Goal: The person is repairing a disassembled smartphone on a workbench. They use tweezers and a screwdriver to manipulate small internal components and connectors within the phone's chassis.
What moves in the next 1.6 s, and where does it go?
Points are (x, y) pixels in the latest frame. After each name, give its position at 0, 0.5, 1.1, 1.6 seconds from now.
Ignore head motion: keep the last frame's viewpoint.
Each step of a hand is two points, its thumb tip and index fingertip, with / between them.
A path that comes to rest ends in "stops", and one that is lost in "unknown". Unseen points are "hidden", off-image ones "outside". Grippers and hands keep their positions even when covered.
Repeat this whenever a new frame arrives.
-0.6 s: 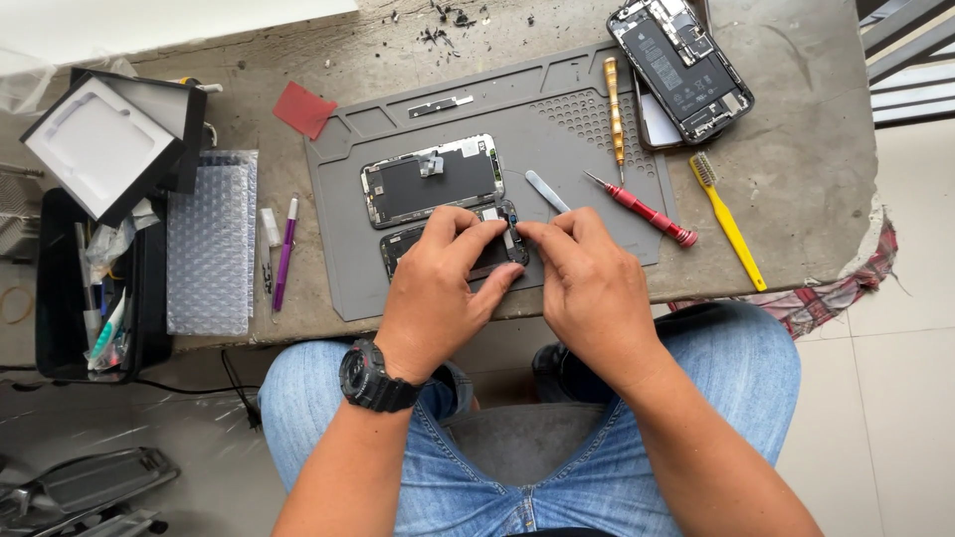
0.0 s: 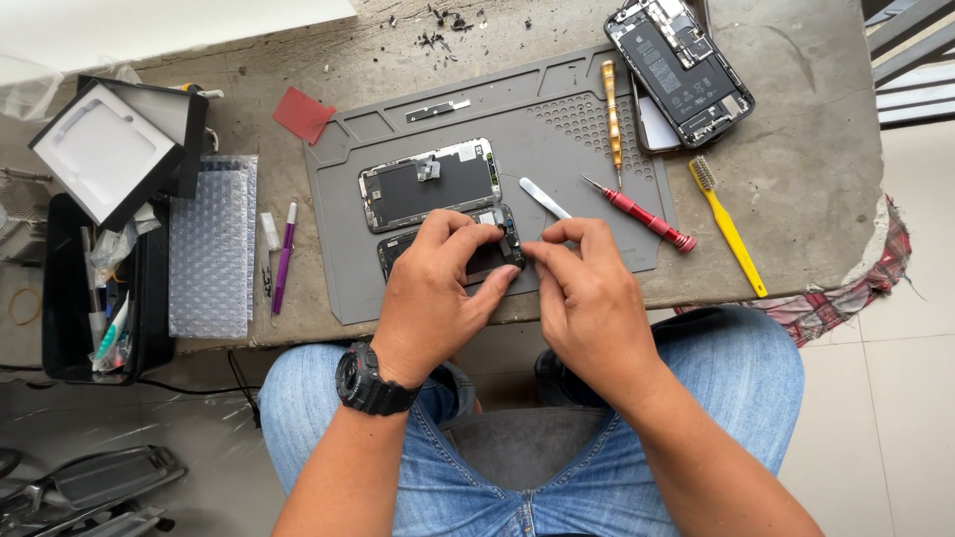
left hand: (510, 268)/(499, 236) (505, 270)/(505, 236) (497, 246)/(505, 238) (500, 272)/(503, 234)
right hand: (548, 259)/(526, 249) (531, 276)/(522, 255) (529, 265)/(524, 260) (526, 261)/(520, 262)

